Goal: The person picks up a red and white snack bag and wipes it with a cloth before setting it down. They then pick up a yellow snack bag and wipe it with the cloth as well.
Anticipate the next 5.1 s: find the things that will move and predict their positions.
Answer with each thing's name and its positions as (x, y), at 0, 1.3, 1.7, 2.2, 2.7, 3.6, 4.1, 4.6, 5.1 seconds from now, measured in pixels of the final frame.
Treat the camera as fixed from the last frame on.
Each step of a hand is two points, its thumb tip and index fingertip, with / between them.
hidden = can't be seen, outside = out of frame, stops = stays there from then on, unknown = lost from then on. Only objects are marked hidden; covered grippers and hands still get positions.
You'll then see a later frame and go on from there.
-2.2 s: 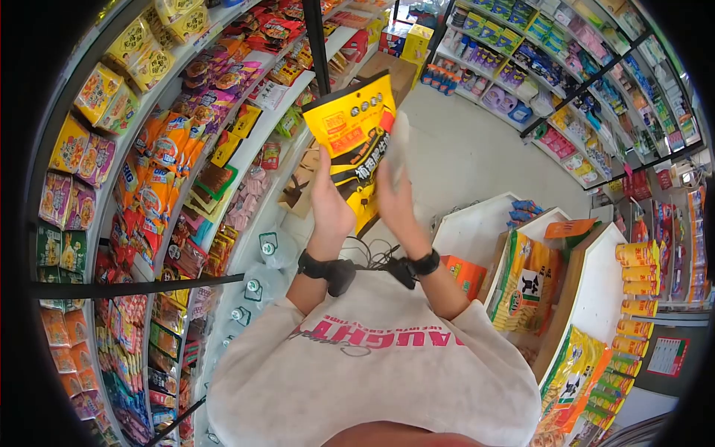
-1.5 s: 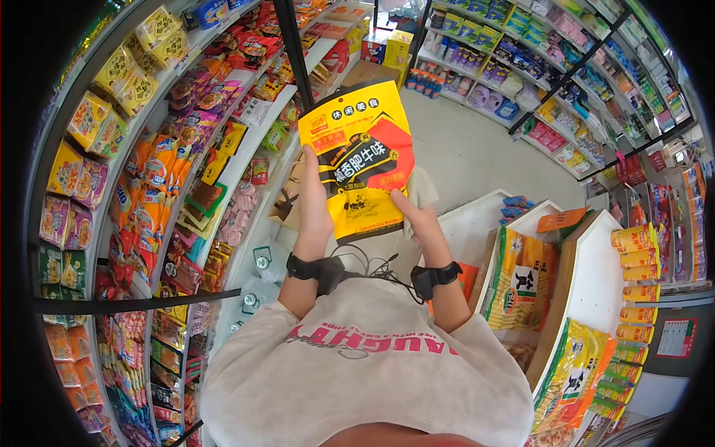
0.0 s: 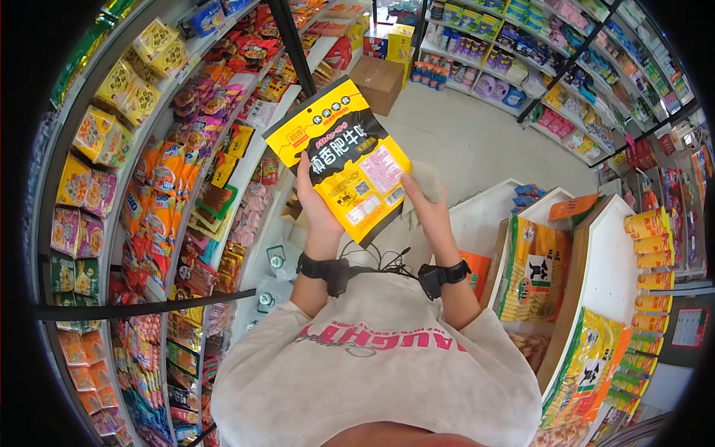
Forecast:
yellow snack bag: (341, 159) (390, 152) (396, 161) (409, 165) (392, 192) (380, 178) (410, 189) (386, 194) (386, 193)
grey cloth: (422, 188) (374, 177) (369, 173) (367, 164) (452, 166) (399, 161) (359, 183) (415, 170) (435, 202)
left hand: (301, 155)/(324, 139) (333, 160)/(371, 147) (347, 164)/(379, 151) (364, 171)/(386, 162) (352, 172)/(378, 165) (357, 156)/(389, 144) (347, 171)/(375, 157) (346, 160)/(380, 153) (338, 152)/(373, 148)
right hand: (408, 180)/(409, 172) (371, 200)/(375, 161) (365, 195)/(374, 155) (361, 166)/(358, 149) (458, 142)/(442, 146) (385, 179)/(409, 138) (358, 209)/(355, 171) (404, 179)/(415, 152) (419, 189)/(417, 172)

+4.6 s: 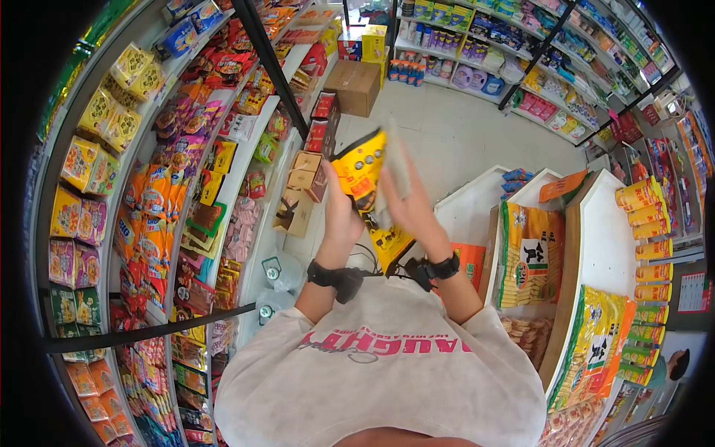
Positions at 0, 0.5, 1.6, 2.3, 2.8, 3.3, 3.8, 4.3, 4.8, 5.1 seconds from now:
yellow snack bag: (366, 192) (365, 193) (289, 169) (349, 200) (341, 153) (382, 159) (432, 145) (423, 147) (445, 163) (459, 170)
grey cloth: (392, 165) (417, 195) (284, 225) (341, 165) (323, 199) (451, 204) (492, 204) (472, 203) (510, 194) (515, 206)
left hand: (323, 163)/(357, 152) (315, 157)/(349, 148) (241, 194)/(263, 176) (272, 188)/(303, 187) (295, 162)/(319, 151) (358, 142)/(381, 138) (445, 159)/(443, 145) (441, 153)/(435, 145) (462, 176)/(455, 164) (472, 166)/(471, 175)
right hand: (382, 176)/(390, 147) (399, 184)/(396, 168) (289, 231)/(276, 205) (335, 141)/(342, 134) (321, 222)/(310, 194) (445, 189)/(435, 181) (503, 192)/(494, 185) (470, 192)/(458, 190) (517, 185)/(510, 180) (515, 191)/(506, 183)

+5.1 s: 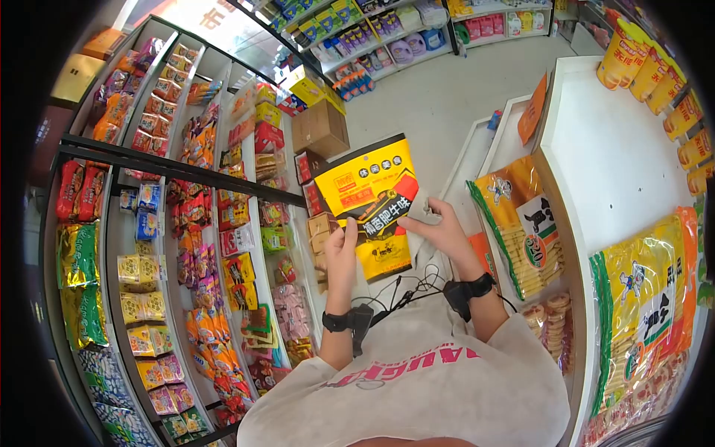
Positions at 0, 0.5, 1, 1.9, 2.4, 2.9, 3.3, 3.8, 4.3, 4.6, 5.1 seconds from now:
yellow snack bag: (372, 208) (455, 166) (568, 169) (605, 168) stops
grey cloth: (426, 229) (490, 219) (610, 272) (315, 250) (250, 299) (245, 264) (245, 244) (262, 261) (262, 278) (268, 281) (264, 273)
left hand: (350, 222)/(363, 223) (435, 227)/(430, 204) (547, 217)/(548, 181) (257, 313)/(267, 303) (237, 337)/(246, 330) (237, 279)/(246, 276) (237, 256)/(245, 251) (255, 300)/(258, 299) (260, 307)/(263, 307) (251, 300)/(253, 302) (247, 306)/(250, 306)
right hand: (401, 222)/(409, 203) (477, 209)/(487, 195) (605, 262)/(626, 258) (304, 235)/(308, 227) (243, 291)/(250, 291) (238, 261)/(247, 263) (240, 246)/(248, 247) (259, 263)/(265, 264) (259, 282)/(265, 282) (266, 283)/(273, 282) (262, 274)/(267, 278)

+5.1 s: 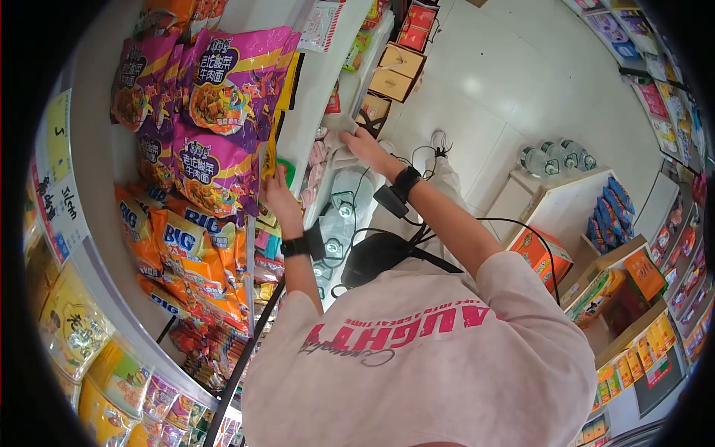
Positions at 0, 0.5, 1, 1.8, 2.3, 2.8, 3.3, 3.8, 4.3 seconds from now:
grey cloth: (340, 131) (367, 155) (562, 180) (515, 347) (636, 153) (632, 216) (624, 217) (423, 361) (355, 385)
yellow snack bag: (270, 151) (314, 164) (464, 101) (561, 155) (520, 189) (546, 231) (485, 239) (406, 322) (405, 339)
left hand: (267, 175)/(270, 173) (305, 206)/(301, 206) (374, 147)/(427, 155) (451, 257)/(541, 145) (480, 239)/(522, 172) (513, 252)/(527, 194) (415, 296)/(457, 232) (361, 357)/(388, 314) (366, 350)/(387, 322)
right hand: (339, 134)/(338, 140) (359, 158)/(357, 151) (548, 171)/(542, 120) (500, 336)/(582, 344) (662, 147)/(617, 93) (632, 214)/(617, 188) (637, 220)/(631, 180) (398, 381)/(390, 340) (353, 388)/(351, 380)

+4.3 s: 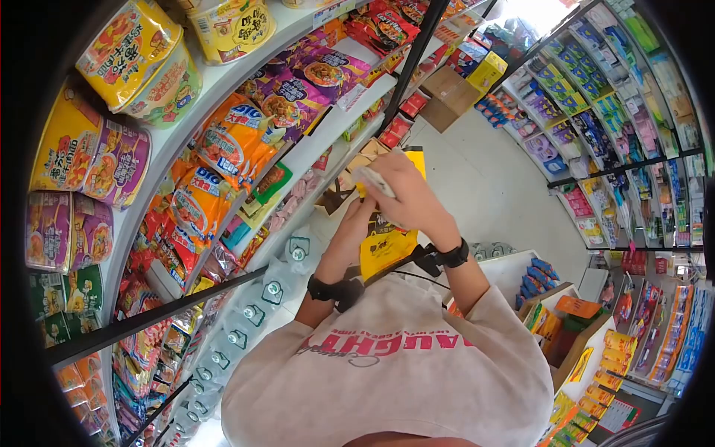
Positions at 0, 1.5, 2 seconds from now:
grey cloth: (372, 181) (550, 255) (549, 255)
yellow snack bag: (388, 223) (530, 228) (545, 220)
left hand: (371, 190)/(383, 189) (527, 196)/(535, 195) (523, 209)/(533, 203)
right hand: (370, 183)/(371, 174) (551, 243)/(545, 224) (538, 271)/(562, 247)

